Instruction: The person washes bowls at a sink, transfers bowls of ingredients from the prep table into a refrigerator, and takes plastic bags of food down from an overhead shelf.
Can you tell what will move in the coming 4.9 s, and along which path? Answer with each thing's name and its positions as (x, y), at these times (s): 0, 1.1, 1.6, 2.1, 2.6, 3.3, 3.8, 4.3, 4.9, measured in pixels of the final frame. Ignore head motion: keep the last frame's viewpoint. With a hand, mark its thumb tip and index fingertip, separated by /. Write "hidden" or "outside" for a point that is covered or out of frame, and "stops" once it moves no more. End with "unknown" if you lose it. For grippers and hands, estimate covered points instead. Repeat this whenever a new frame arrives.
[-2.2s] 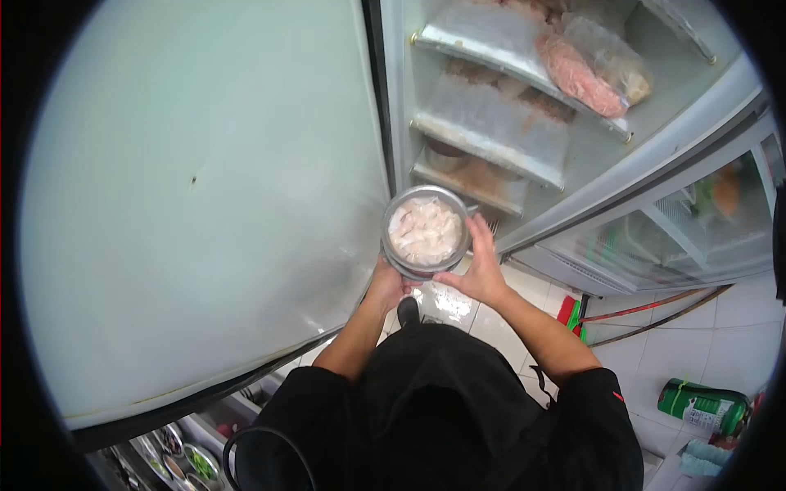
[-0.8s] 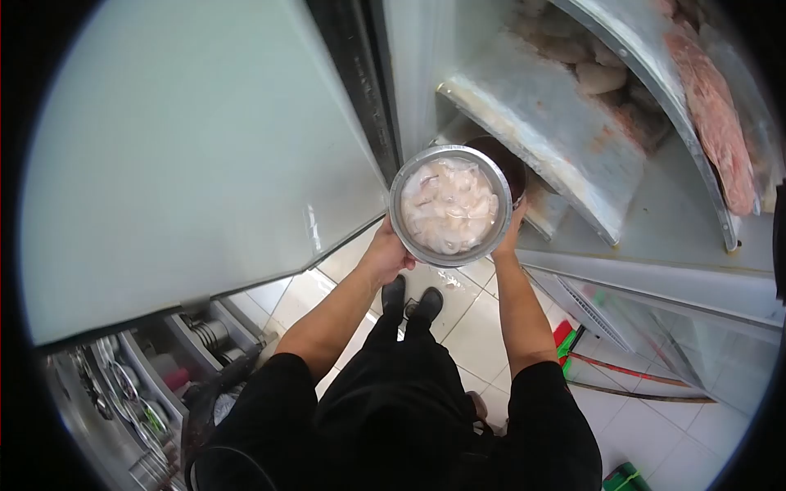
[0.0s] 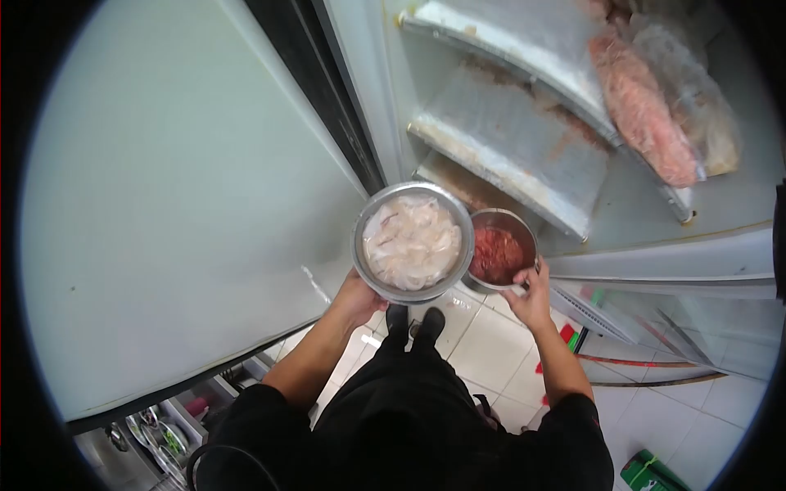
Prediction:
stack of steel bowls of raw meat, pale pieces on top: (413, 242) (481, 367) (497, 417) (492, 441) (493, 317) (324, 230) (376, 197) (371, 192) (371, 192)
steel pot of red meat: (500, 250) (548, 307) (533, 389) (468, 411) (470, 288) (387, 226) (414, 204) (388, 199) (388, 199)
left hand: (383, 265)/(388, 256) (438, 397)/(456, 387) (429, 442)/(444, 421) (408, 417)/(428, 399) (434, 298)/(433, 264) (339, 240)/(349, 222) (362, 223)/(349, 201) (342, 312)/(342, 282) (260, 394)/(254, 387)
right hand: (499, 287)/(519, 277) (522, 367)/(553, 361) (487, 444)/(524, 434) (465, 452)/(505, 449) (524, 333)/(551, 298) (498, 175)/(489, 138) (490, 132)/(496, 117) (503, 191)/(505, 178) (387, 349)/(391, 329)

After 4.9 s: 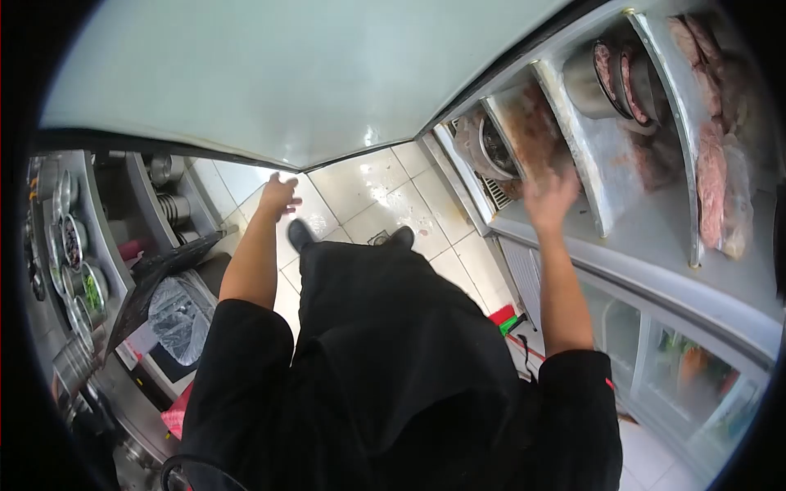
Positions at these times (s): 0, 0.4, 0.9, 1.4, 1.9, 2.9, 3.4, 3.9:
left hand: (297, 181)/(282, 174) (184, 171)/(186, 163) (81, 208)/(74, 201) (77, 204)/(70, 195) (65, 102)/(64, 105) unknown
right hand: (528, 179)/(545, 165) (225, 227)/(224, 206) (204, 150)/(213, 137) (237, 171)/(258, 153) (183, 55)/(204, 41) outside unknown

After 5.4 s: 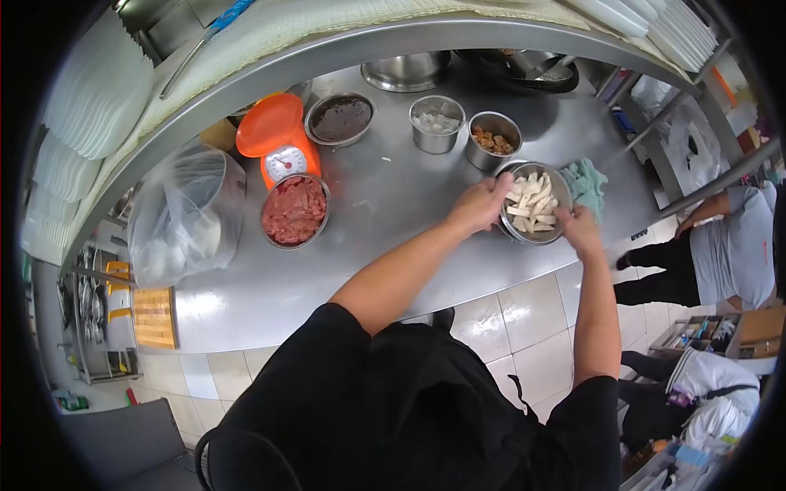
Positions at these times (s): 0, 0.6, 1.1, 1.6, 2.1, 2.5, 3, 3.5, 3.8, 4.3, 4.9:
steel bowl of white strips: (534, 201) (542, 197) (538, 193) (478, 328) (142, 388) (106, 367) (83, 337) (78, 341) (80, 343) (96, 361) (90, 361)
steel bowl of round white pieces: hidden (510, 202) (505, 208) (387, 388) (147, 414) (112, 390) (88, 357) (83, 356) (84, 357) (101, 370) (96, 365)
small steel pot of shrimp: (436, 124) (418, 118) (417, 194) (205, 474) (170, 457) (178, 479) (120, 404) (105, 386) (103, 390) (115, 413) (91, 396)
small steel pot of brown meat chunks: (493, 140) (467, 146) (422, 260) outside (196, 486) (195, 487) (129, 412) (108, 382) (108, 388) (113, 405) (95, 384)
left hand: (505, 180)/(486, 177) (445, 138)/(436, 132) (414, 234)/(411, 228) outside (183, 477)/(182, 477) (187, 485)/(186, 485) (124, 411)/(124, 411) (106, 387)/(107, 387) (104, 391)/(107, 392) (112, 404)/(113, 405) (94, 391)/(95, 393)
right hand: (558, 208)/(560, 201) (553, 204)/(546, 198) (548, 202)/(542, 199) (452, 432)/(438, 382) (139, 413)/(141, 405) (102, 370)/(106, 368) (80, 345)/(83, 342) (76, 342)/(79, 341) (77, 343)/(80, 342) (90, 352)/(93, 353) (90, 356)/(93, 359)

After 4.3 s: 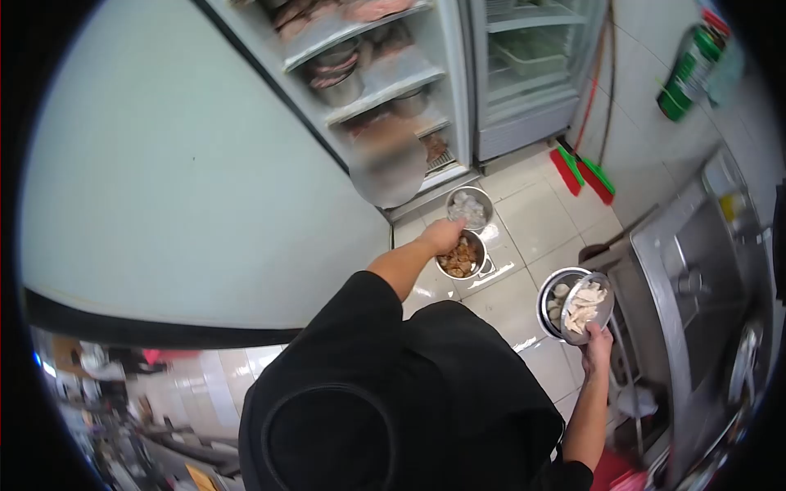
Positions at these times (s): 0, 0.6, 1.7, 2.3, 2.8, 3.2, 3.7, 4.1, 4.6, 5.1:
steel bowl of white strips: (587, 308) (578, 328) (560, 304) (558, 305) (575, 305) (586, 307) (585, 300) stops
steel bowl of round white pieces: (556, 303) (546, 340) (529, 338) (533, 339) (547, 328) (556, 326) (555, 328) (549, 332) stops
small steel pot of shrimp: (468, 209) (416, 221) (406, 287) (437, 292) (419, 232) (430, 226) (426, 221) (416, 225) (483, 184) (478, 187)
small steel pot of brown meat chunks: (461, 255) (427, 284) (435, 374) (477, 334) (470, 219) (478, 196) (479, 183) stops
left hand: (465, 254)/(467, 248) (447, 337)/(442, 330) (473, 466)/(467, 456) (450, 370)/(446, 363) (439, 246)/(431, 248) (456, 208)/(448, 213) (448, 228)/(430, 228) (423, 254)/(414, 257) (483, 227)/(467, 228) (480, 252)/(444, 230)
right hand: (595, 347)/(595, 334) (590, 340)/(585, 328) (585, 298)/(575, 291) (578, 297)/(574, 294) (595, 301)/(589, 296) (600, 309)/(597, 304) (601, 302)/(596, 298) stops

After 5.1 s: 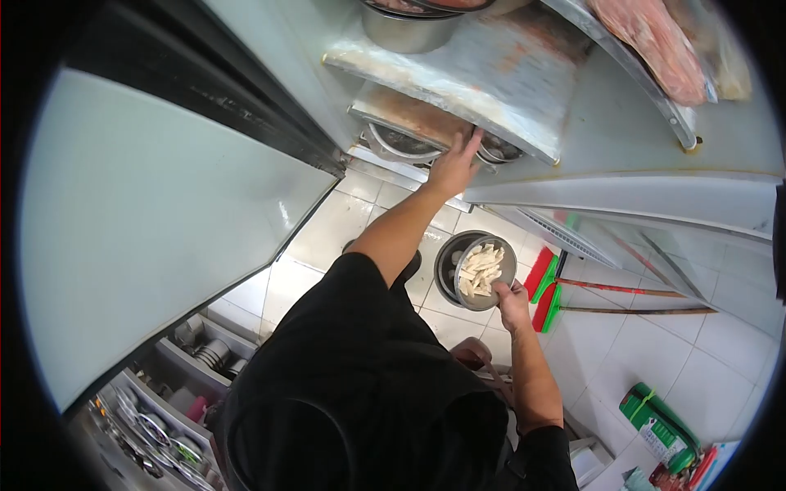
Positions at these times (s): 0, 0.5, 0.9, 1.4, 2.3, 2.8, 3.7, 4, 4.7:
steel bowl of white strips: (485, 271) (448, 266) (451, 287) (508, 254) (555, 208) (581, 190) (609, 209) (455, 448) (60, 333)
steel bowl of round white pieces: (448, 268) (411, 277) (414, 264) hidden hidden (557, 183) hidden hidden hidden
small steel pot of shrimp: (499, 147) (650, 125) stops
left hand: (476, 169)/(477, 133) (396, 277)/(394, 270) (416, 307)/(394, 277) (488, 289)/(463, 260) (546, 221)/(525, 200) (555, 192)/(543, 173) (610, 219)/(584, 201) (457, 477)/(415, 475) (76, 364)/(78, 351)
right hand: (495, 283)/(493, 278) (474, 272)/(469, 264) (475, 280)/(468, 256) (524, 222)/(515, 224) (587, 191)/(571, 197) (595, 193)/(599, 198) (599, 151)/(597, 157) (527, 286)/(516, 269) (364, 230)/(372, 199)

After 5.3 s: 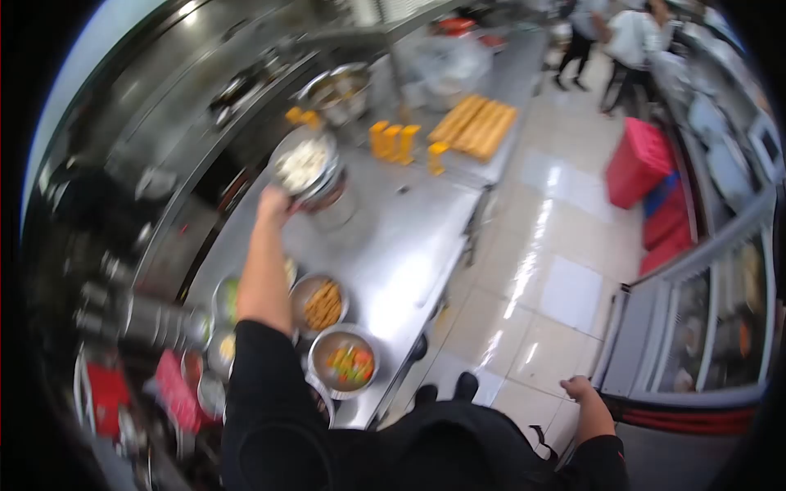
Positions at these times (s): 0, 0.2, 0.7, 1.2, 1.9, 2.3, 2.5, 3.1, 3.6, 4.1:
steel bowl of white strips: (303, 163) (314, 179) (317, 178) (418, 285) outside outside hidden hidden hidden hidden
left hand: (294, 181)/(296, 178) (295, 200)/(294, 202) (310, 197)/(316, 196) (397, 297)/(412, 287) outside outside unknown
right hand: (561, 385)/(567, 392) (554, 381)/(562, 383) (519, 432)/(533, 431) outside outside unknown

